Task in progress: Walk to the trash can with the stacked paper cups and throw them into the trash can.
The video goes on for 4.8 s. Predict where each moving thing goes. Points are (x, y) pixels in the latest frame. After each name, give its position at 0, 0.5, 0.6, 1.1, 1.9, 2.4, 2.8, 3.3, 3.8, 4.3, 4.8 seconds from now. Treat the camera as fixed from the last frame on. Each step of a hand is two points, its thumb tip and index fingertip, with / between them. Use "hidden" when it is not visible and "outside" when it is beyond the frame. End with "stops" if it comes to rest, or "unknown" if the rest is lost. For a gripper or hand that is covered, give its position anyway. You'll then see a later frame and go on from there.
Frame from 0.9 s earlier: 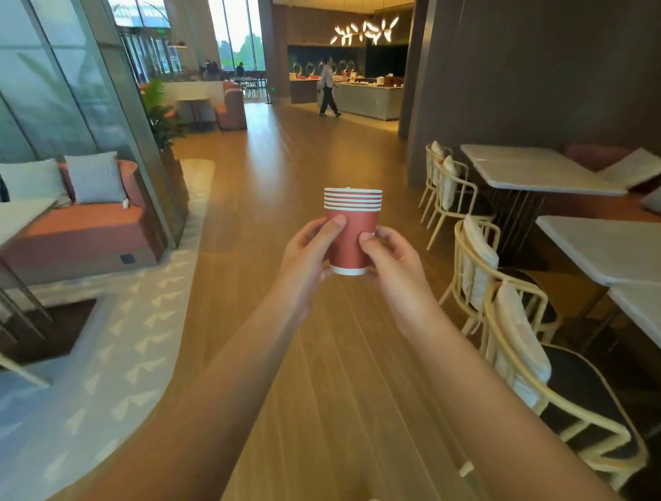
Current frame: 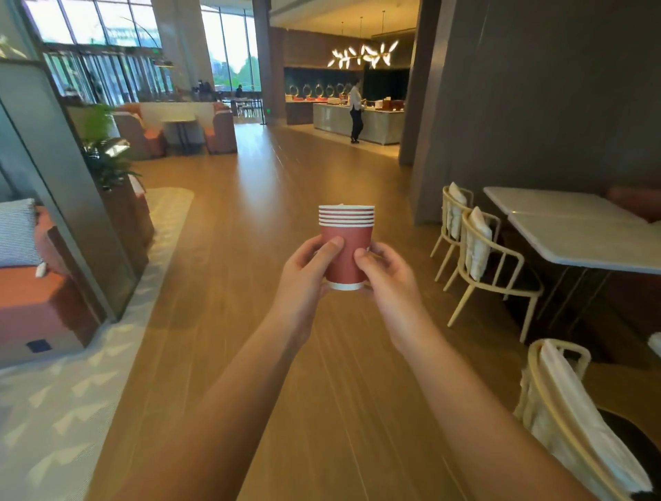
stack of red paper cups: (346, 247) (355, 175) (357, 166) (344, 143) (349, 121) (341, 116) (348, 111) (357, 108) (356, 110) (360, 107) (358, 104)
left hand: (337, 243)/(343, 239) (351, 170)/(353, 172) (353, 161)/(354, 163) (342, 140)/(343, 141) (347, 119)/(347, 119) (340, 115)/(341, 115) (347, 109)/(347, 111) (356, 107)/(356, 108) (354, 107)/(356, 110) (359, 104)/(361, 105) (357, 101)/(359, 101)
right hand: (358, 253)/(359, 244) (360, 176)/(361, 174) (360, 167)/(361, 164) (346, 144)/(348, 141) (350, 121)/(351, 119) (342, 117)/(344, 115) (348, 111)/(350, 110) (357, 108)/(358, 107) (356, 111)/(358, 110) (361, 107)/(362, 108) (359, 105)/(360, 105)

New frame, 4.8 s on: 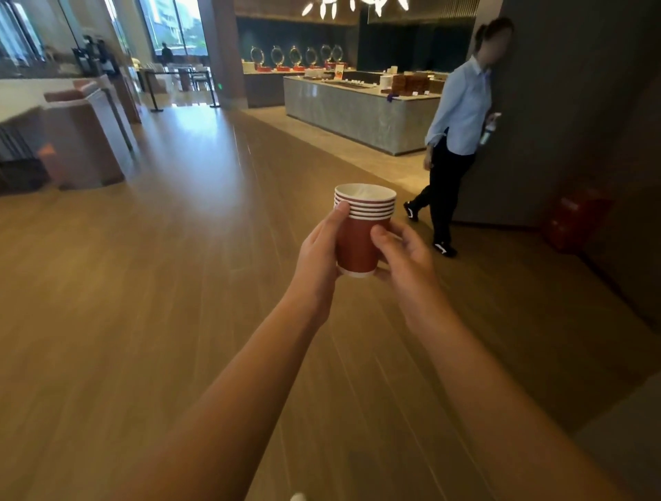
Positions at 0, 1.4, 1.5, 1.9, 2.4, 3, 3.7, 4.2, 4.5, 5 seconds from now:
stack of red paper cups: (362, 229) (462, 121) (477, 120) (559, 134) outside outside outside outside outside outside
left hand: (347, 204)/(369, 204) (459, 109)/(467, 112) (474, 107)/(481, 111) (559, 120)/(568, 122) outside outside outside outside outside outside
right hand: (370, 230)/(377, 217) (466, 121)/(472, 121) (480, 119)/(488, 120) (559, 135)/(575, 138) outside outside outside outside outside outside

